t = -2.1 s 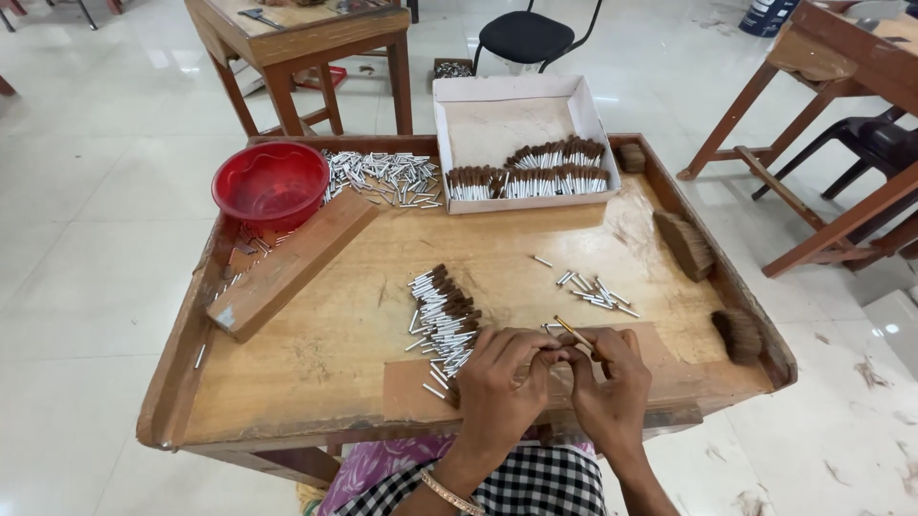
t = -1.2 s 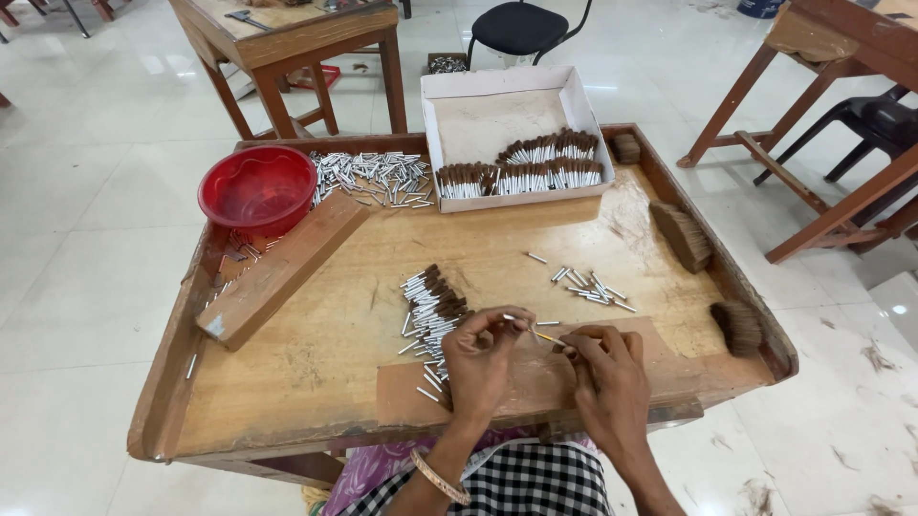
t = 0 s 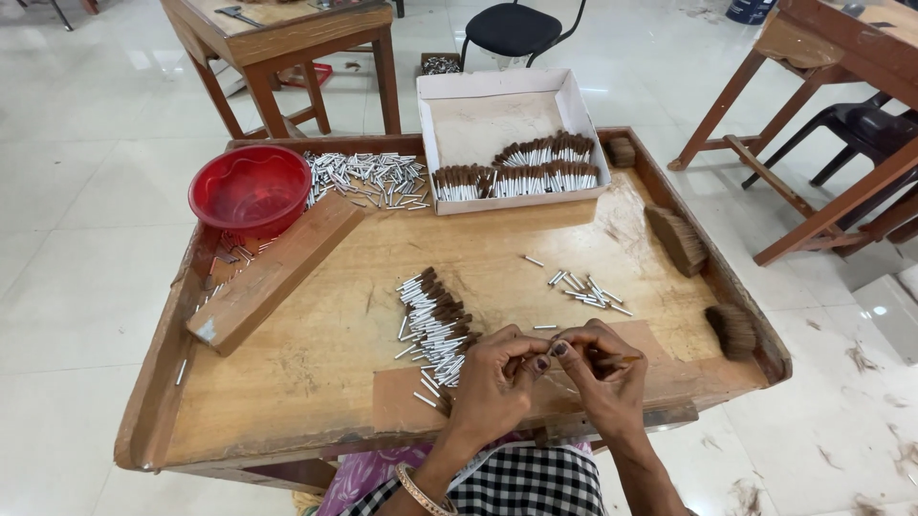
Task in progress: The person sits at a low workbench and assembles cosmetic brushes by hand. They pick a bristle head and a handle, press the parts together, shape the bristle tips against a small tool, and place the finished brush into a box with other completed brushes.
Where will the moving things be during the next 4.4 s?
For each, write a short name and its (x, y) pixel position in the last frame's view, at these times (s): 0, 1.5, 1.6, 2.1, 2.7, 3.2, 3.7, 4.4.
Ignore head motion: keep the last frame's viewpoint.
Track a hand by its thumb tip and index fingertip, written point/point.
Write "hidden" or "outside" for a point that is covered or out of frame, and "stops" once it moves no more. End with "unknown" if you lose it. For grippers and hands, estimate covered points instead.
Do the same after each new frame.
thin yellow-tipped stick tool: (617, 360) (552, 359) (542, 365) (541, 379) (619, 392) (559, 405) (556, 346) (538, 373)
silver ferrule with brown bristles: hidden (521, 361) (493, 356) (503, 367) (537, 385) (517, 376) hidden hidden
silver ferrule with brown bristles: (545, 327) (545, 327) (545, 327) (545, 327) (545, 327) (545, 327) (534, 368) (495, 359)
left hand: (539, 363)/(553, 349) (504, 362)/(508, 356) (502, 361)/(502, 354) (514, 369)/(514, 361) (529, 402)/(543, 384) (517, 389)/(526, 386) (525, 371)/(516, 361) (501, 366)/(504, 357)
right hand: (560, 346)/(558, 341) (543, 373)/(538, 343) (564, 373)/(554, 363) (554, 386)/(545, 376) (551, 379)/(548, 376) (532, 394)/(534, 394) (541, 368)/(537, 359) (557, 383)/(546, 373)

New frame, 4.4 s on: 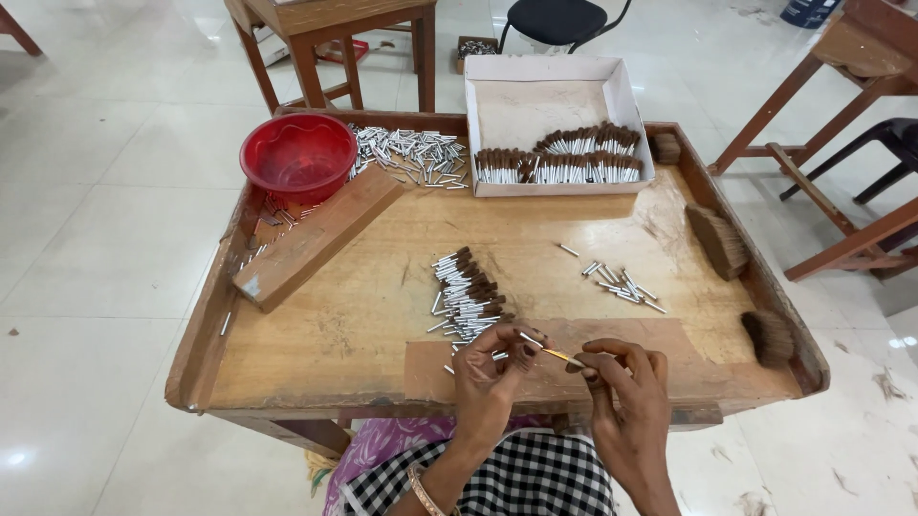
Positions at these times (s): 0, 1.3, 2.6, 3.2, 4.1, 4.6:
thin yellow-tipped stick tool: (569, 358) (616, 286) hidden (591, 388) (604, 283) (589, 314)
left hand: (534, 347)/(538, 338) (505, 326)/(507, 306) (559, 372)/(570, 362) (565, 367)/(573, 370) (472, 320)/(481, 298) (554, 323)/(558, 313)
right hand: (587, 371)/(578, 359) (637, 310)/(632, 293) (583, 359)/(579, 347) (567, 376)/(570, 375) (624, 308)/(619, 296) (611, 329)/(604, 319)

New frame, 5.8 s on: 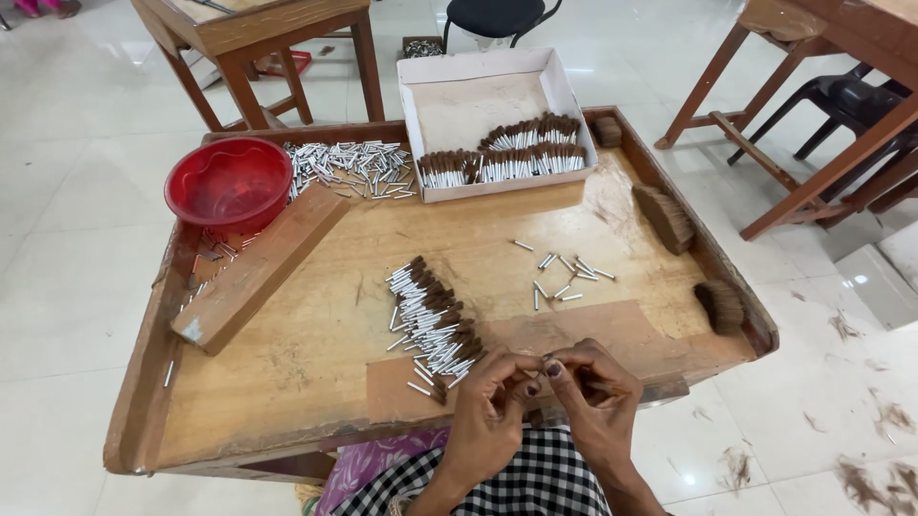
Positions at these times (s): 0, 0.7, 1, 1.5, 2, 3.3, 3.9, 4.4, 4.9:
thin yellow-tipped stick tool: (602, 387) (569, 283) (530, 375) (551, 366) (595, 379) (553, 311) (553, 347) (596, 361) (556, 348)
silver ferrule with brown bristles: hidden hidden hidden (504, 351) (538, 375) hidden hidden hidden hidden
silver ferrule with brown bristles: hidden hidden hidden hidden hidden (538, 333) (510, 334) (535, 349) (530, 346)
left hand: (533, 386)/(544, 369) (447, 330)/(451, 311) (521, 367)/(527, 346) (518, 357)/(513, 353) (539, 384)/(544, 371) (531, 340)/(523, 321) (523, 336)/(523, 331) (531, 358)/(539, 344) (536, 361)/(538, 355)
right hand: (552, 367)/(551, 362) (592, 306)/(589, 284) (563, 363)/(549, 341) (577, 377)/(566, 360) (551, 373)/(546, 355) (542, 332)/(537, 325) (579, 361)/(567, 345) (551, 342)/(547, 328) (541, 361)/(542, 354)

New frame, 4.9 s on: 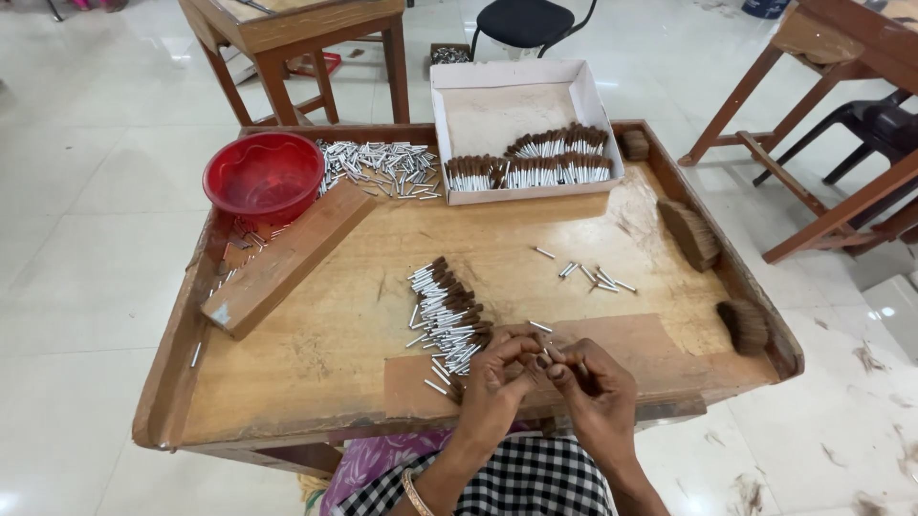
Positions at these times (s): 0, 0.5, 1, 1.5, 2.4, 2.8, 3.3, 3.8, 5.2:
thin yellow-tipped stick tool: (570, 351) (535, 338) (521, 319) (560, 362) (609, 367) (553, 394) (528, 339) (553, 361) (580, 299)
silver ferrule with brown bristles: hidden hidden (514, 339) (505, 350) (539, 372) (519, 365) hidden hidden hidden
silver ferrule with brown bristles: (541, 325) (541, 325) (541, 325) (541, 325) (541, 325) (541, 325) (525, 336) (509, 346) hidden
left hand: (550, 364)/(552, 358) (513, 361)/(521, 341) (511, 348)/(497, 327) (518, 355)/(514, 350) (530, 395)/(543, 374) (525, 380)/(534, 382) (516, 358)/(521, 342) (522, 353)/(520, 349) (460, 336)/(459, 319)
right hand: (554, 364)/(555, 357) (563, 349)/(549, 332) (536, 345)/(538, 331) (587, 374)/(575, 362) (554, 366)/(546, 363) (539, 382)/(537, 382) (554, 348)/(544, 333) (581, 375)/(572, 358) (590, 311)/(582, 291)

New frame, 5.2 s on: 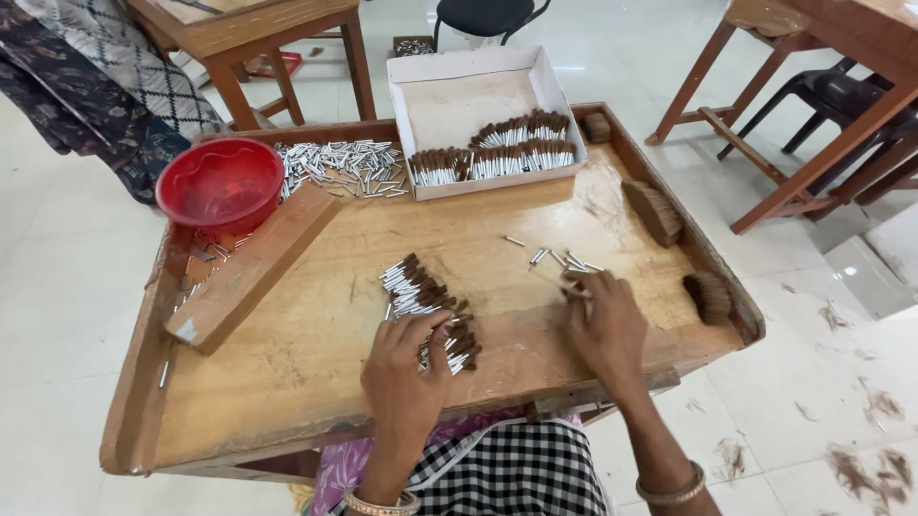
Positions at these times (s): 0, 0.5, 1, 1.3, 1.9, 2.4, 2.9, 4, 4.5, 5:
thin yellow-tipped stick tool: (568, 290) (535, 336) (546, 348) (590, 350) (564, 364) (557, 251) (552, 310) (588, 361) (560, 369) (524, 328)
silver ferrule with brown bristles: hidden hidden (508, 337) (531, 342) (528, 347) hidden hidden hidden hidden hidden
silver ferrule with brown bristles: hidden hidden hidden hidden hidden hidden (537, 332) (531, 358) (523, 353) hidden
left hand: (449, 330)/(448, 313) (516, 344)/(524, 328) (519, 341)/(515, 335) (528, 352)/(531, 341) (534, 362)/(536, 359) (439, 319)/(445, 303) (535, 339)/(524, 327) (531, 368)/(536, 359) (531, 367)/(535, 365) (493, 344)/(498, 323)
right hand: (579, 301)/(571, 282) (561, 330)/(545, 318) (576, 363)/(562, 346) (565, 350)/(561, 339) (556, 360)/(544, 346) (558, 271)/(578, 277) (545, 332)/(539, 323) (542, 355)/(537, 348) (537, 374)/(536, 373) (540, 336)/(535, 323)

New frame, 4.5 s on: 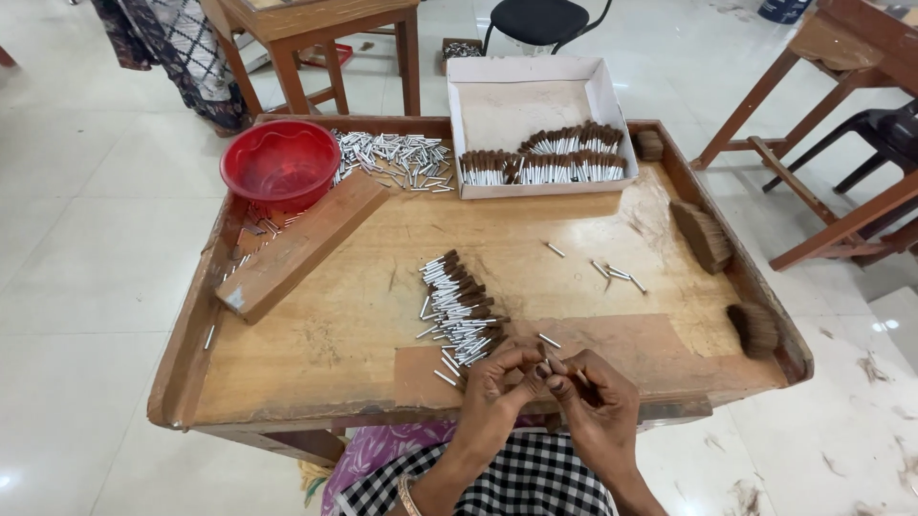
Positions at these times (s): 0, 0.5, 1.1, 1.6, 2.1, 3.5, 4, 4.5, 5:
thin yellow-tipped stick tool: (581, 376) (547, 332) (559, 363) (618, 375) (628, 373) (573, 356) (564, 356) (653, 377) hidden
silver ferrule with brown bristles: (549, 340) (541, 347) (509, 348) (564, 365) (555, 358) hidden hidden hidden hidden
silver ferrule with brown bristles: hidden hidden hidden hidden hidden (520, 339) (525, 337) (572, 376) (551, 354)
left hand: (554, 372)/(558, 371) (515, 345)/(523, 326) (529, 355)/(527, 351) (557, 379)/(561, 364) (559, 383)/(566, 365) (535, 348)/(531, 340) (532, 351)/(537, 341) (566, 388)/(580, 374) (548, 374)/(556, 373)
right hand: (557, 379)/(556, 378) (563, 341)/(560, 328) (589, 374)/(582, 362) (581, 366)/(576, 347) (599, 366)/(583, 343) (598, 370)/(590, 355) (587, 364)/(576, 360) (588, 365)/(585, 365) (560, 379)/(561, 375)

